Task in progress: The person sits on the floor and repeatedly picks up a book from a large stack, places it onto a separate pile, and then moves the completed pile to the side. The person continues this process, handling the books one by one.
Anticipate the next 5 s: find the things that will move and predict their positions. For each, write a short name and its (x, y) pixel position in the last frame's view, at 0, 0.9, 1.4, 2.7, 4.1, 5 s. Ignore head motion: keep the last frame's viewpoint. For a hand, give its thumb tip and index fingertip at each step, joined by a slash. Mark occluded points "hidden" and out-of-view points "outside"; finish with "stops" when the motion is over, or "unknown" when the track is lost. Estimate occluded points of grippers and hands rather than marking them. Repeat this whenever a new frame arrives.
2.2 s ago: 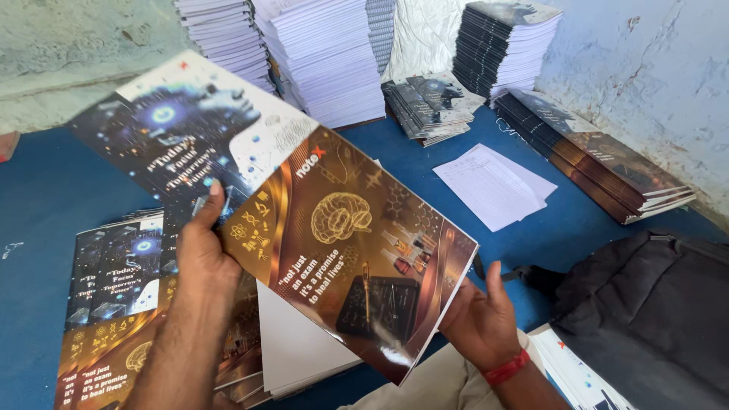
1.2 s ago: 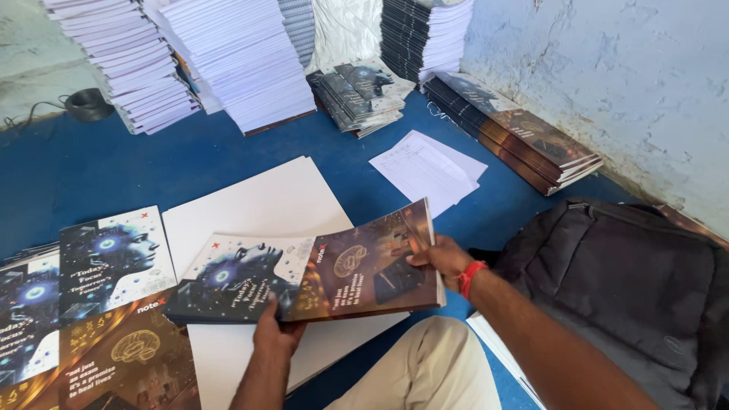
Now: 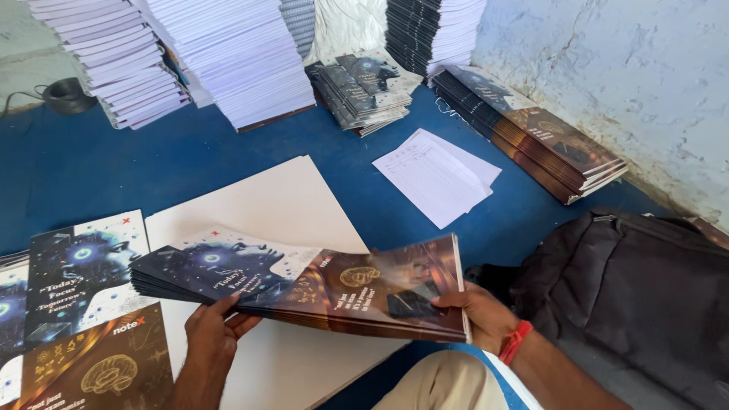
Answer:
bundle of printed notebooks: (308, 285) (468, 142) (433, 127) stops
blue and brown noteX notebook: (97, 319) (97, 319) (97, 319) (97, 319) (115, 322) (214, 258)
left hand: (232, 295)/(233, 292) (390, 92)/(383, 90) (412, 101)/(396, 102) (237, 198)/(224, 186) (80, 399)/(33, 406) (170, 332)/(146, 324)
right hand: (440, 302)/(430, 288) (584, 219)/(584, 194) (678, 152)/(674, 156) (425, 167)/(421, 165) (337, 323)/(338, 311) (326, 315)/(328, 317)

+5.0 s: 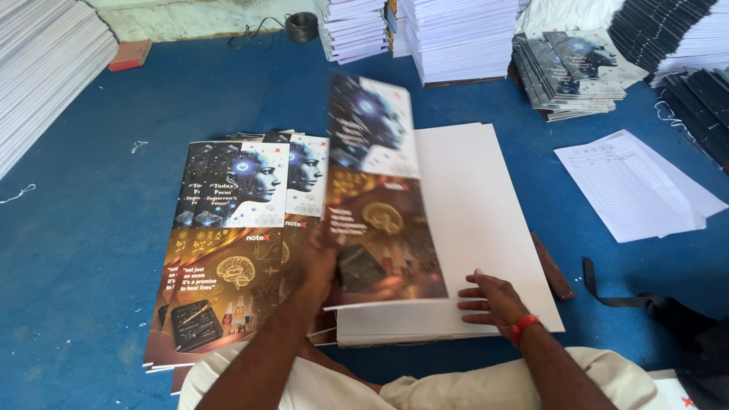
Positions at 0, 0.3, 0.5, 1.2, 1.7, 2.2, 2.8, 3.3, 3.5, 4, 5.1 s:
blue and brown noteX notebook: (378, 191) (415, 225) (422, 223) (429, 218) (429, 221) (429, 221) (429, 221) (429, 221) (429, 221) hidden hidden
blue and brown noteX notebook: (228, 239) (228, 239) (228, 239) (228, 239) (228, 239) (237, 239) (306, 157) (387, 194) (415, 217) (428, 218) (430, 219)
left hand: (343, 235)/(326, 222) (379, 278)/(374, 274) (385, 306)/(382, 309) (369, 287)/(362, 292) (262, 250)/(253, 248) (211, 272)/(168, 272) (265, 212)/(261, 214) (339, 230)/(338, 230) (366, 252)/(366, 251) (389, 262)/(386, 253) (296, 246)/(281, 236)
right hand: (475, 274)/(469, 278) (462, 296)/(460, 288) (470, 292)/(469, 283) (474, 291)/(478, 280) (478, 297)/(489, 283) (479, 295)/(487, 282) (479, 293)/(486, 282) (481, 291)/(488, 281) (494, 269)/(483, 275) (471, 300)/(487, 279) (473, 301)/(485, 274)

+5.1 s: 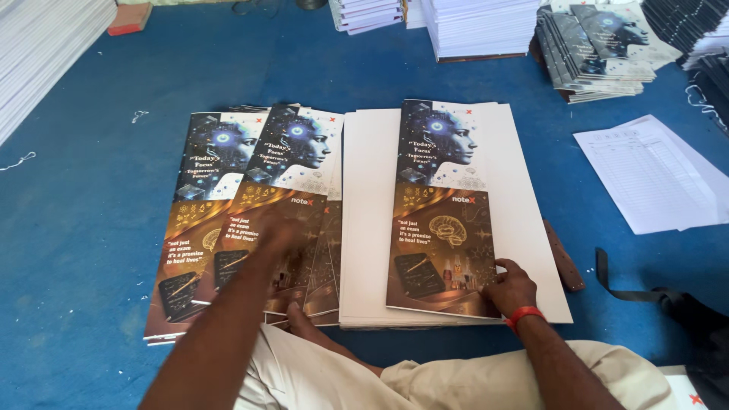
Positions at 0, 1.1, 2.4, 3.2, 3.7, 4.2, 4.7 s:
blue and brown noteX notebook: (279, 202) (297, 204) (420, 164) (438, 203) stops
left hand: (303, 225)/(287, 215) (278, 252)/(233, 236) (374, 211)/(368, 205) (403, 260)/(392, 239) (410, 262)/(392, 231) (375, 230)/(354, 199) (249, 223)/(216, 206)
right hand: (481, 288)/(495, 261) (465, 283)/(461, 249) (491, 247)/(495, 228) (477, 290)/(482, 260) (476, 291)/(482, 259) (479, 289)/(484, 259) (475, 291)/(481, 268)

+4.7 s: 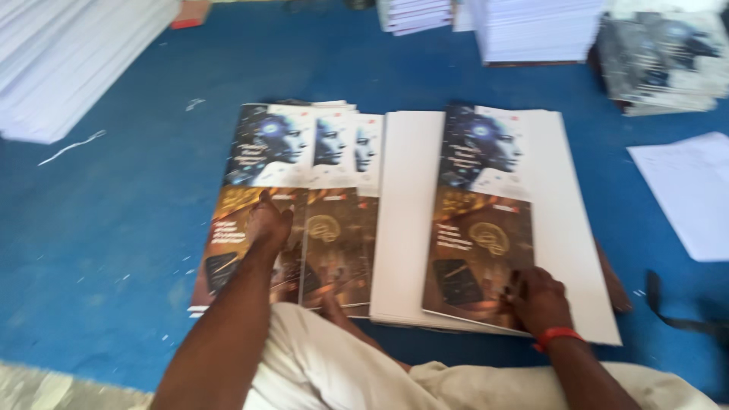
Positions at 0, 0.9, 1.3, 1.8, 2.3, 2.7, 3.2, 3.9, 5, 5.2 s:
blue and brown noteX notebook: (260, 200) (284, 170) (366, 127) (469, 164) (481, 206) stops
blue and brown noteX notebook: hidden hidden (313, 205) (313, 205) (313, 205) (313, 205) (317, 203) (320, 192) (417, 117) (455, 128)
left hand: (290, 210)/(261, 191) (258, 195)/(241, 183) (321, 177)/(311, 168) (419, 202)/(410, 196) (441, 237)/(427, 234) (405, 217)/(392, 212) (293, 229)/(251, 214) (292, 222)/(277, 211) (363, 157)/(360, 133) (405, 174)/(400, 151)
right hand: (511, 298)/(519, 276) (509, 296)/(518, 270) (518, 277)/(527, 259) (548, 259)/(547, 251) (515, 278)/(526, 252) (503, 298)/(504, 269) (507, 294)/(512, 268) (511, 290)/(519, 263) (527, 264)/(535, 249) (553, 255)/(553, 245)

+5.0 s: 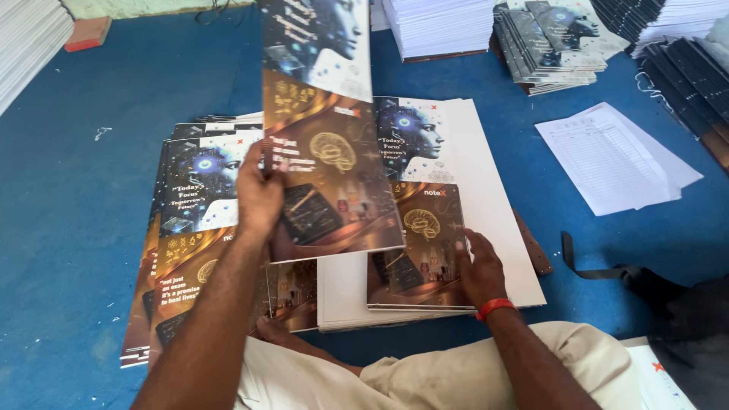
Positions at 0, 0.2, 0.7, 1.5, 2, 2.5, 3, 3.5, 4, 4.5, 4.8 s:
blue and brown noteX notebook: (326, 120) (369, 126) (412, 181) (408, 198) (414, 203) stops
blue and brown noteX notebook: (200, 245) (200, 245) (200, 245) (200, 245) (200, 245) (212, 245) (215, 237) (226, 186) (315, 170) (382, 205) (400, 207)
left hand: (286, 165)/(279, 141) (332, 177)/(324, 154) (380, 211)/(372, 195) (381, 235)/(368, 227) (336, 231)/(322, 223) (218, 251)/(184, 249) (186, 253)/(143, 261) (188, 211)/(166, 219) (278, 208)/(273, 211) (344, 233)/(344, 227) (351, 247)/(339, 228)
right hand: (459, 245)/(465, 230) (479, 233)/(480, 223) (456, 242)/(464, 223) (439, 292)/(439, 249) (450, 286)/(446, 252) (446, 286)/(447, 256) (439, 289)/(440, 257) (442, 284)/(441, 256) (445, 250)/(442, 247) (428, 283)/(439, 253) (451, 273)/(457, 250)

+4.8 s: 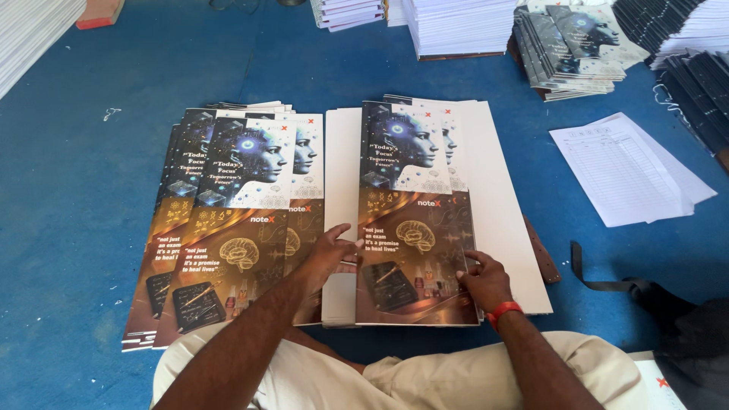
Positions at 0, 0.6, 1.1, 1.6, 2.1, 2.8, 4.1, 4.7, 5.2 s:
blue and brown noteX notebook: (410, 207) (427, 205) (427, 205) (427, 205) (427, 205) (427, 205) (427, 205) hidden hidden
blue and brown noteX notebook: (235, 223) (235, 223) (231, 227) (234, 227) (260, 210) (292, 165) (413, 203) (422, 203) (426, 204)
blue and brown noteX notebook: (306, 214) (306, 214) (306, 214) (306, 214) (306, 214) (306, 214) (306, 214) (268, 211) (276, 204)
left hand: (359, 245)/(347, 226) (295, 229)/(285, 219) (259, 254)/(201, 237) (237, 265)/(170, 242) (217, 227)/(199, 222) (252, 193)/(241, 192) (304, 233)/(296, 218) (272, 252)/(213, 243) (245, 236)/(231, 232)
right hand: (459, 275)/(465, 252) (480, 272)/(483, 250) (458, 278)/(470, 244) (453, 270)/(460, 238) (457, 267)/(463, 239) (456, 256)/(463, 234) (465, 268)/(474, 247) (470, 271)/(483, 251) (471, 274)/(476, 249)

